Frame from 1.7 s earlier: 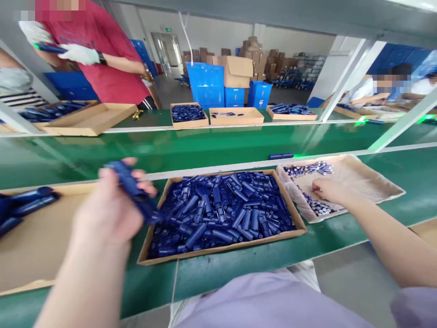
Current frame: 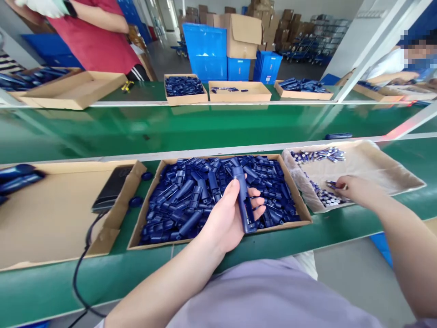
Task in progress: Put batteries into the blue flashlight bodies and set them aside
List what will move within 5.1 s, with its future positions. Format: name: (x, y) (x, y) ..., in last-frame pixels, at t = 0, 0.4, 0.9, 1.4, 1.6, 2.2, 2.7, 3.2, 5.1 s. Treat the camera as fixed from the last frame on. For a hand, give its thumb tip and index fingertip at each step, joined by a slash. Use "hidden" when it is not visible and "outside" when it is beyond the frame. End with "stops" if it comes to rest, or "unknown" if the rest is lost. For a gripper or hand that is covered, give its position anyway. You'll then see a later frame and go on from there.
blue flashlight body: (243, 200) (247, 198) (246, 198) (237, 200) (239, 200) (235, 200) (231, 193) (229, 195) hidden
small battery: (333, 185) (256, 211) (240, 208) (241, 212) hidden hidden hidden hidden hidden
small battery: hidden hidden hidden (328, 177) (297, 191) (248, 213) (243, 203) (246, 206) hidden
left hand: (239, 181)/(247, 178) (242, 184)/(252, 183) (240, 183)/(256, 192) (239, 182)/(257, 193) (240, 182)/(258, 192) (238, 182)/(254, 182) (234, 180)/(247, 180) (238, 181)/(252, 190) (188, 186)/(203, 174)
right hand: (333, 185)/(343, 188) (263, 219)/(259, 220) (328, 169)/(333, 173) (318, 178)/(324, 177) (298, 186)/(299, 179) (260, 231)/(249, 212) (270, 184)/(269, 185) (277, 189)/(277, 183) unknown

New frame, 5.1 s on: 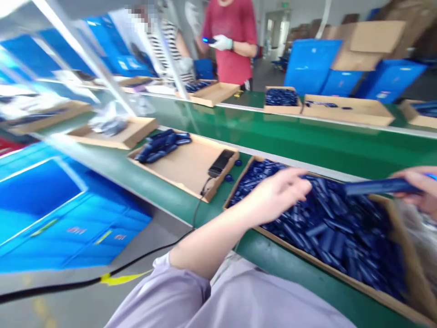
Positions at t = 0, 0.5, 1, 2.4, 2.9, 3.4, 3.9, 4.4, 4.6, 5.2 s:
blue flashlight body: hidden hidden (220, 125) (344, 215) (334, 201) (342, 219) (353, 237) (339, 219) (340, 221) (344, 230)
small battery: hidden hidden hidden (355, 230) (345, 228) (337, 225) hidden hidden hidden hidden
small battery: hidden hidden hidden hidden hidden hidden (367, 254) (335, 219) (335, 220) hidden
left hand: (302, 180)/(305, 175) (167, 149)/(163, 149) (227, 144)/(235, 142) (341, 209)/(360, 214) (332, 205)/(349, 213) (339, 203)/(364, 222) (358, 219)/(365, 238) (340, 208)/(339, 234) (340, 209)/(344, 231) (347, 212)/(363, 220)

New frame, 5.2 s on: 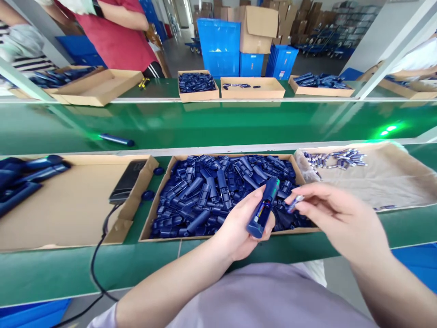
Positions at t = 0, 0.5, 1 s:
blue flashlight body: (264, 208) (263, 203) (258, 193)
small battery: (295, 204) (263, 215) hidden
left hand: (261, 190)/(275, 191) (260, 190)/(268, 192) (262, 195)/(264, 198)
right hand: (300, 200)/(295, 191) (272, 224)/(265, 204) (293, 190)/(283, 186)

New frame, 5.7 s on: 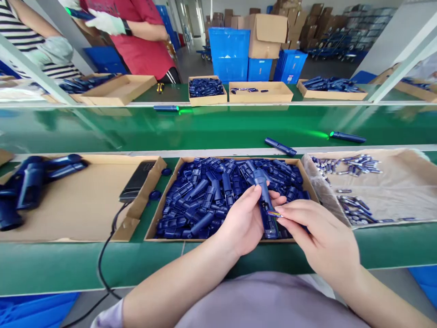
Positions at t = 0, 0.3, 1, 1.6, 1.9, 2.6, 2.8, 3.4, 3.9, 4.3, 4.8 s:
blue flashlight body: (266, 204) (258, 193) (261, 211) (268, 201) (268, 203) (272, 207) (271, 206) (262, 198) (262, 198) (264, 199) (267, 202)
small battery: (275, 213) (267, 214) (256, 230) hidden hidden hidden hidden hidden hidden hidden hidden
small battery: hidden hidden (345, 188) (278, 214) (273, 210) hidden hidden hidden hidden hidden hidden
small battery: hidden hidden hidden hidden hidden (321, 212) (282, 217) (267, 210) (264, 210) (264, 211) (269, 217)
blue battery cover: hidden hidden hidden hidden hidden hidden hidden hidden hidden (307, 189) (284, 214)
left hand: (261, 186)/(268, 185) (260, 186)/(257, 188) (263, 186)/(278, 189) (267, 188)/(264, 188) (261, 185)/(268, 187) (266, 188)/(272, 188) (267, 188)/(271, 190) (259, 182)/(265, 183) (259, 185)/(270, 186) (261, 186)/(275, 189) (275, 195)/(277, 193)
right hand: (284, 216)/(277, 213) (273, 223)/(266, 219) (352, 188)/(350, 188) (286, 222)/(293, 229) (309, 207)/(307, 210) (325, 204)/(326, 198) (285, 215)/(281, 211) (314, 205)/(305, 193) (302, 198)/(302, 193) (317, 189)/(318, 193) (289, 215)/(286, 215)

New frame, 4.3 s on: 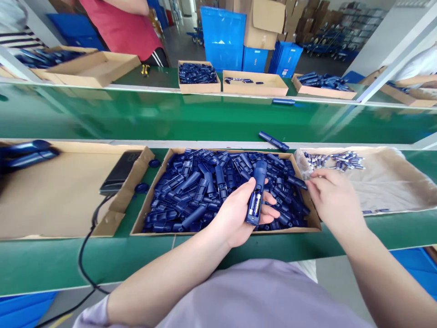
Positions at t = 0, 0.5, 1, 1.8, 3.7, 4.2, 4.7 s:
blue flashlight body: (257, 192) (255, 196) (241, 191) (251, 192) hidden (261, 133) outside
blue flashlight body: hidden outside outside outside outside outside (111, 130)
blue battery cover: (298, 183) (276, 207) (275, 202) (267, 213) hidden hidden hidden
left hand: (254, 180)/(268, 182) (268, 188)/(270, 186) (252, 177)/(265, 178) (264, 185)/(270, 179) (53, 180)/(71, 179) outside (90, 149)/(110, 142)
right hand: (307, 183)/(307, 187) (281, 208)/(277, 208) (281, 211)/(278, 205) (274, 206)/(269, 197) unknown

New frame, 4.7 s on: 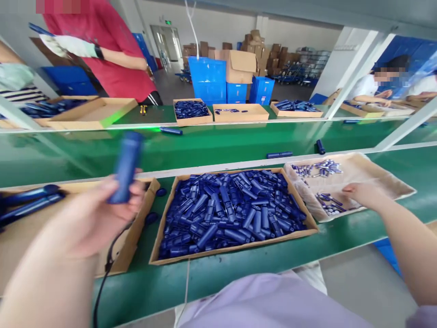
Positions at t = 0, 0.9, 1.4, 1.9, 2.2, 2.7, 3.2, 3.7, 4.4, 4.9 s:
blue flashlight body: (126, 167) (269, 205) (259, 201) (262, 203) (273, 209) (274, 208) (269, 205) (278, 212) (277, 211) (253, 194)
small battery: hidden (278, 210) (268, 209) (269, 216) hidden hidden hidden hidden hidden hidden
small battery: hidden hidden hidden hidden (324, 190) (287, 209) (274, 203) hidden hidden hidden
small battery: hidden hidden hidden hidden hidden hidden hidden (305, 198) (285, 221) (259, 201)
left hand: (126, 185)/(142, 177) (271, 201)/(277, 195) (257, 195)/(264, 191) (262, 196)/(272, 196) (273, 202)/(276, 200) (278, 207)/(277, 199) (265, 197)/(275, 198) (275, 203)/(282, 197) (274, 201)/(279, 200) (253, 189)/(257, 190)
right hand: (342, 191)/(347, 196) (284, 214)/(280, 213) (273, 213)/(271, 211) (321, 185)/(316, 183) (324, 193)/(326, 194) (297, 213)/(295, 216) (325, 185)/(318, 181) (307, 195)/(304, 185) (299, 224)/(286, 212) (284, 200)/(282, 197)

